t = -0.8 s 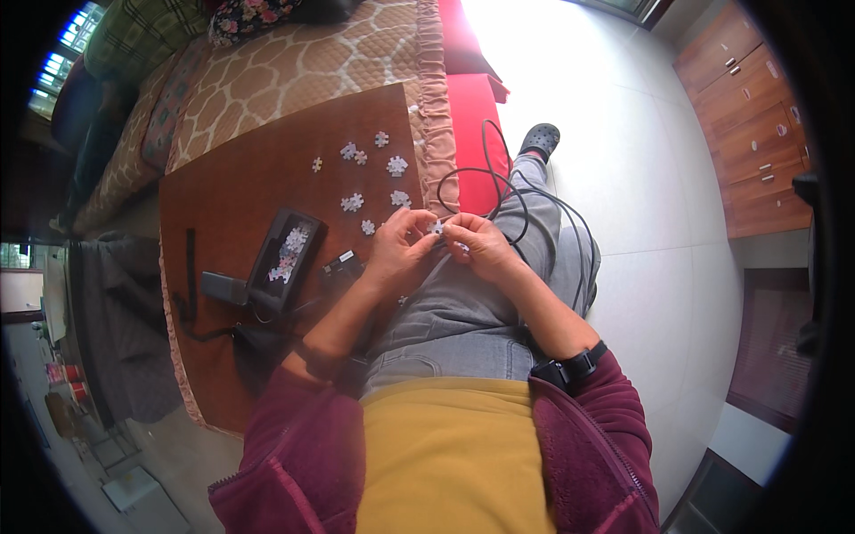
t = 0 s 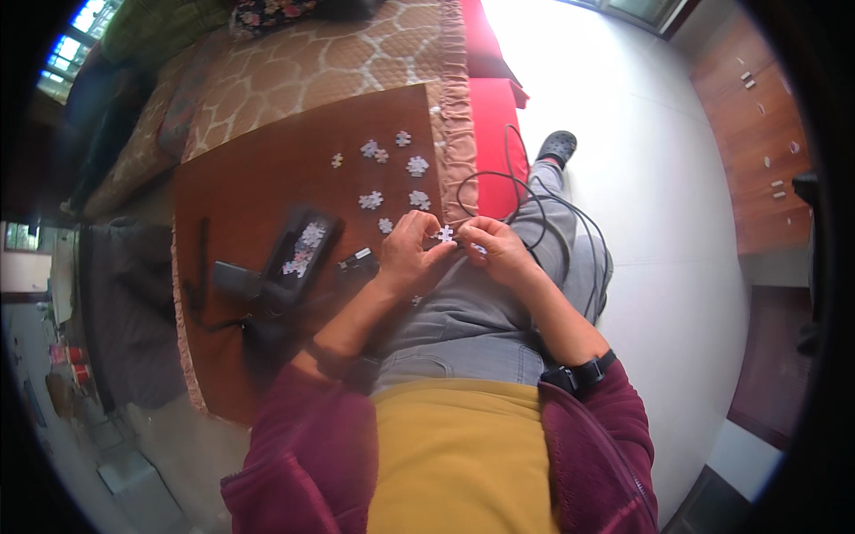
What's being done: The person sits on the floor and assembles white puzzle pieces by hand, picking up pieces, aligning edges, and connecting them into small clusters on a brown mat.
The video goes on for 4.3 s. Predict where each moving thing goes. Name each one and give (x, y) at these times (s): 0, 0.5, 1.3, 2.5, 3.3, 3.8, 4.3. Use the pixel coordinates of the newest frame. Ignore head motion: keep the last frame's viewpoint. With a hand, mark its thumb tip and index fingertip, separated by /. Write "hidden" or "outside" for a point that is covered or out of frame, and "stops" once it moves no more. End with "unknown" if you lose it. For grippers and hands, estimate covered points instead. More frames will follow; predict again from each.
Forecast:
white puzzle piece: (445, 234) (313, 232) hidden hidden hidden hidden hidden
single pale puzzle piece: (337, 160) (337, 160) hidden (374, 200) (396, 210) stops
left hand: (449, 245)/(432, 232) (320, 235)/(304, 228) (347, 165)/(346, 163) (370, 208)/(374, 197) (385, 214)/(388, 219) stops

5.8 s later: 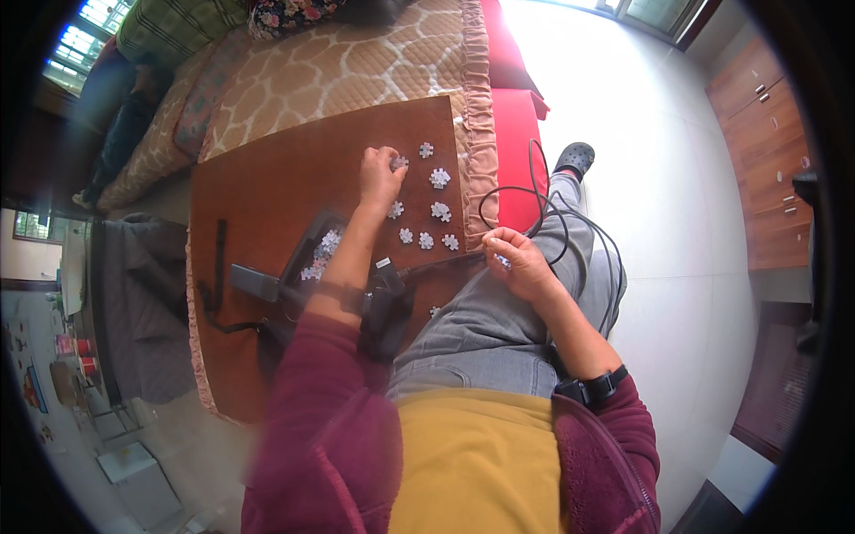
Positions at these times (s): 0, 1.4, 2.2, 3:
small stack of white puzzle pieces: (397, 163) hidden hidden (509, 268)
white puzzle piece: (426, 150) (426, 150) (427, 150) (510, 269)
left hand: (404, 169)/(393, 155) (400, 165)/(393, 168) (428, 152)/(419, 152) (500, 259)/(502, 271)
right hand: (491, 240)/(487, 240) (491, 239)/(487, 239) (491, 239)/(486, 240) (669, 261)/(650, 254)

